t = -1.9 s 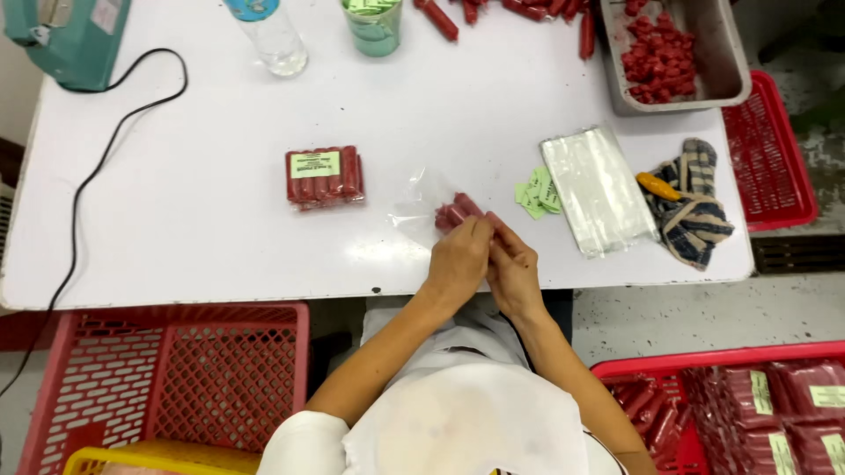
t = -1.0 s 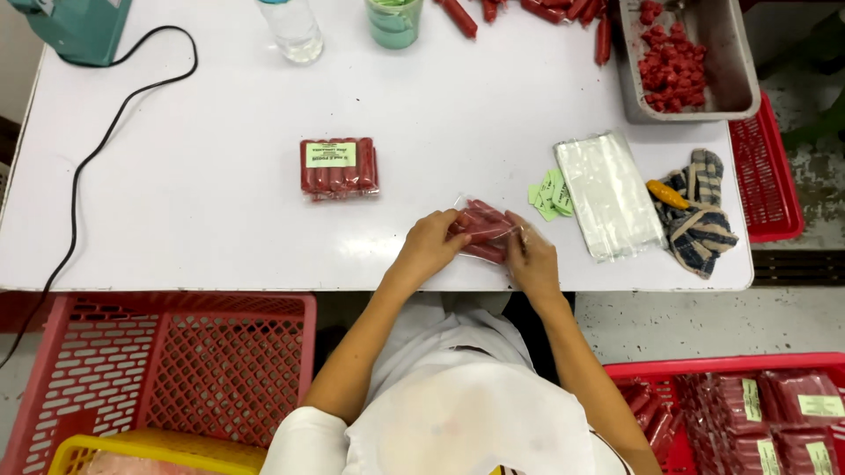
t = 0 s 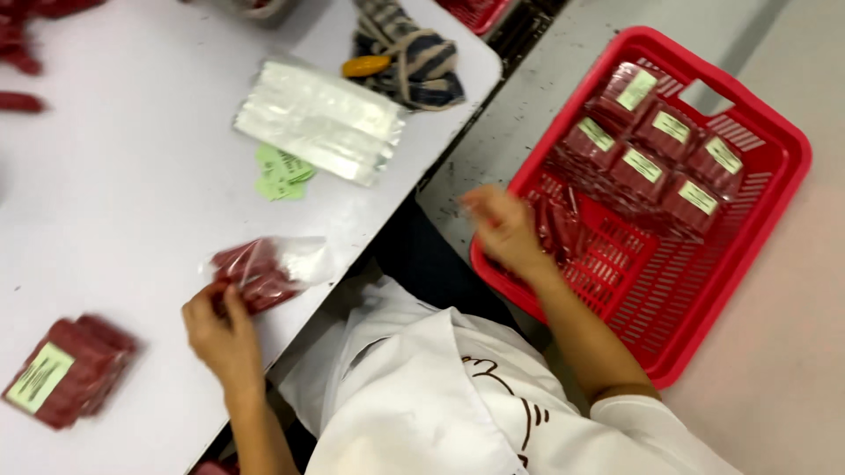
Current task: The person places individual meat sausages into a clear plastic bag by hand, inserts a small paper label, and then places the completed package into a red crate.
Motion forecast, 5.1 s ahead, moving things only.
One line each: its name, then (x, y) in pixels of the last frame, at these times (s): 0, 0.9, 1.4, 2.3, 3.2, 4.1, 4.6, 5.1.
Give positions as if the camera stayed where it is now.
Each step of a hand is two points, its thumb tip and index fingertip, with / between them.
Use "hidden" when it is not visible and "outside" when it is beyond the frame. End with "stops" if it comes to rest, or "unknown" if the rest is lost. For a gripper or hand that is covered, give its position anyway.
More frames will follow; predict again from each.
clear plastic sausage bag: (264, 272) (277, 264) (249, 269) (254, 279) (238, 291) (223, 297) (231, 282) (231, 263)
bunch of red sausages: (251, 273) (268, 268) (243, 273) (249, 282) (231, 291) (215, 298) (224, 282) (219, 259)
left hand: (230, 289)/(222, 289) (239, 279)/(217, 268) (236, 282)/(205, 267) (237, 303)/(208, 279) (288, 328)/(288, 322) (258, 335)/(254, 322) (267, 291)/(247, 284) (260, 241)/(228, 237)
right hand: (467, 208)/(460, 203) (323, 256)/(318, 243) (263, 279)/(258, 260) (266, 283)/(265, 278) (245, 305)/(242, 279) (272, 282)/(240, 271) (311, 255)/(273, 238) (288, 259)/(294, 242)

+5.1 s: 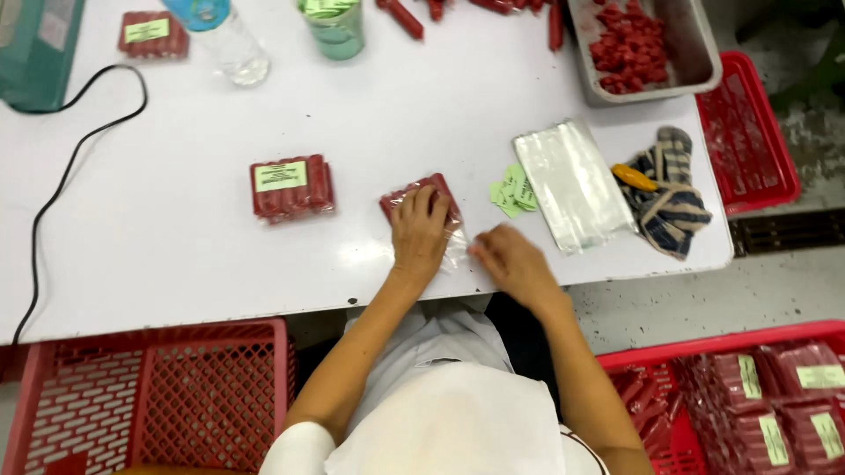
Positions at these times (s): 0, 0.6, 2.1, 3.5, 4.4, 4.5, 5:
clear plastic sausage bag: (422, 214) (423, 219) (423, 219) (443, 251) (416, 228) (409, 251) (402, 248)
bunch of red sausages: (420, 205) (418, 208) (418, 208) (441, 249) (420, 227) (415, 249) (413, 247)
small green paper label: hidden (529, 196) (517, 236) (444, 254) hidden hidden hidden
left hand: (456, 218)/(446, 198) (523, 199)/(515, 183) (512, 234)/(501, 205) (430, 254)/(432, 246) (411, 225)/(399, 222) (400, 248)/(395, 253) (395, 233)/(390, 227)
right hand: (472, 247)/(478, 240) (540, 202)/(539, 201) (525, 239)/(525, 239) (483, 311)/(470, 285) (432, 214)/(420, 202) (427, 241)/(416, 236) (398, 266)/(396, 248)

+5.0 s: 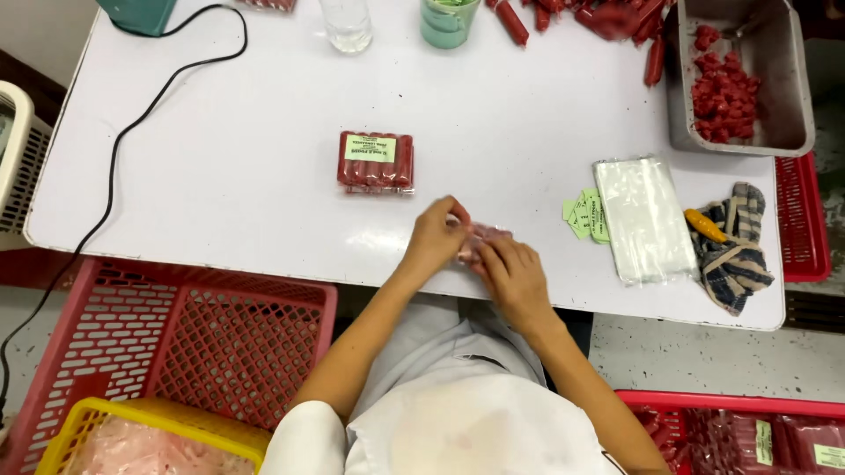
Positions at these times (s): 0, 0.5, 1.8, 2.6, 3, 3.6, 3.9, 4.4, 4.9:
clear plastic sausage bag: (481, 244) hidden hidden (368, 156) stops
clear plastic sausage bag: hidden hidden hidden (664, 219) (705, 278) (668, 354) (674, 317) (599, 251) (560, 218)
bunch of red sausages: hidden hidden hidden hidden hidden hidden hidden (668, 437) (644, 435)
left hand: (469, 227)/(465, 221) (497, 244)/(490, 223) (612, 309)/(607, 303) (652, 257)/(649, 270) (689, 316)/(694, 313) (660, 340)/(661, 334) (631, 307)/(647, 309) (580, 216)/(596, 220) (541, 248)/(554, 252)
right hand: (472, 261)/(475, 243) (486, 249)/(484, 230) (594, 327)/(589, 314) (635, 367)/(634, 357) (638, 403)/(640, 392) (632, 365)/(635, 355) (684, 439)/(678, 431) (671, 454)/(674, 443) (627, 427)/(657, 439)

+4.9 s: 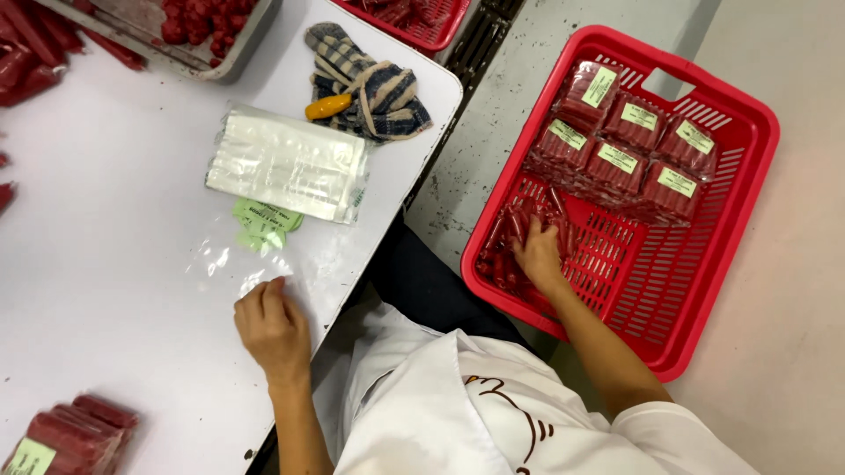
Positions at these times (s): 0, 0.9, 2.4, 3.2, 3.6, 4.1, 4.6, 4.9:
clear plastic sausage bag: (242, 261) (236, 298) (192, 336) (228, 336) (264, 330) (258, 320) (248, 324) (272, 312)
bunch of red sausages: (526, 227) (538, 212) (275, 299) (231, 334) (261, 330) (250, 323) (244, 323) (250, 318)
left hand: (271, 291)/(278, 282) (208, 323)/(206, 316) (254, 301)/(246, 292) (276, 309)/(276, 294) (245, 332)/(246, 329) (232, 334)/(224, 329) (240, 322)/(225, 335) (241, 322)/(227, 337)
right hand: (513, 239)/(535, 216) (528, 228)/(539, 202) (271, 318)/(256, 293) (289, 328)/(271, 319) (288, 340)/(282, 333) (285, 327)/(263, 327) (272, 353)/(251, 329) (434, 238)/(429, 232)

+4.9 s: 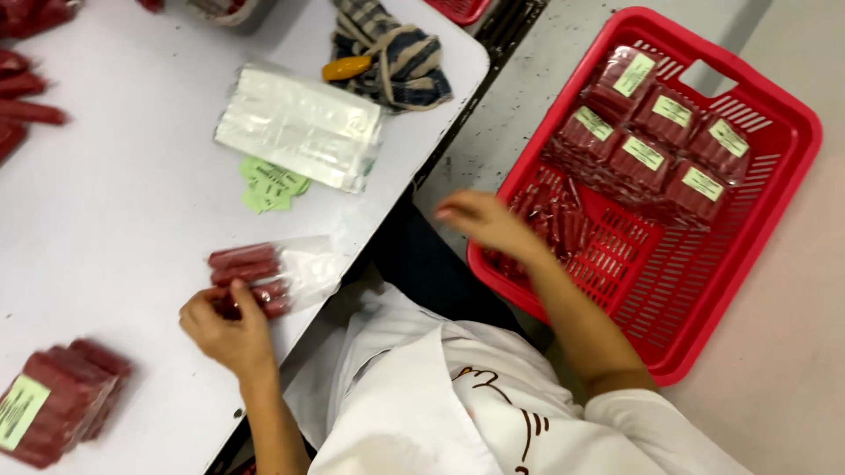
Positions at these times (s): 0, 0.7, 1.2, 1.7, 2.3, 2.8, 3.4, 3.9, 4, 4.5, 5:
clear plastic sausage bag: (271, 276) (279, 274) (272, 276) (252, 285) (222, 307) (228, 307) (221, 315) (234, 302) (228, 294) (204, 309) (202, 314)
bunch of red sausages: (248, 280) (257, 277) (254, 283) (249, 288) (208, 309) (220, 305) (209, 313) (218, 298) (213, 288) (183, 305) (182, 309)
small green paper label: hidden hidden hidden hidden hidden hidden hidden hidden hidden (271, 185) (273, 269)
left hand: (238, 282)/(224, 296) (242, 280)/(228, 291) (225, 297)/(208, 291) (235, 292)/(221, 282) (311, 309)/(256, 293) (274, 336)/(272, 323) (257, 336)/(215, 320) (241, 289)/(234, 279) (239, 277)/(233, 268) (285, 322)/(285, 313) (279, 289)/(238, 267)
right hand: (440, 215)/(435, 209) (534, 206)/(545, 191) (396, 244)/(386, 227) (283, 286)/(270, 285) (309, 269)/(280, 243) (258, 294)/(222, 283) (290, 292)/(243, 271) (305, 278)/(275, 275) (302, 278)/(273, 277) (292, 198)/(287, 195) (300, 268)/(287, 244)

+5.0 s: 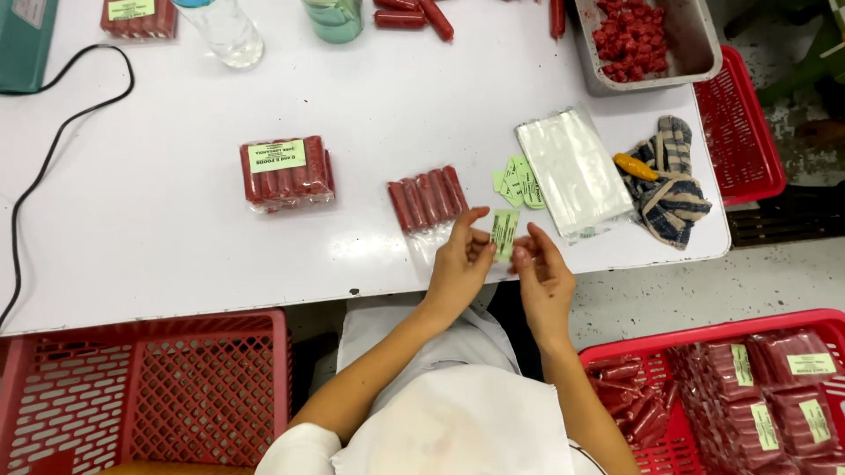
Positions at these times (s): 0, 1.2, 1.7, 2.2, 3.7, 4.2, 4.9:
clear plastic sausage bag: (432, 214) (448, 232) (432, 222) hidden (456, 234) (282, 170) (281, 169)
bunch of red sausages: (426, 199) (447, 229) (429, 217) hidden (456, 234) (284, 173) (281, 172)
small green paper label: (503, 234) (453, 238) hidden hidden hidden (273, 151) (271, 152)
left hand: (491, 248)/(484, 211) (435, 253)/(441, 241) (482, 245)/(484, 227) unknown
right hand: (521, 250)/(527, 229) (462, 253)/(459, 252) (479, 321)/(466, 288) (492, 252)/(500, 224) (465, 248)/(473, 205) (291, 171)/(299, 128) (633, 288)/(628, 281)

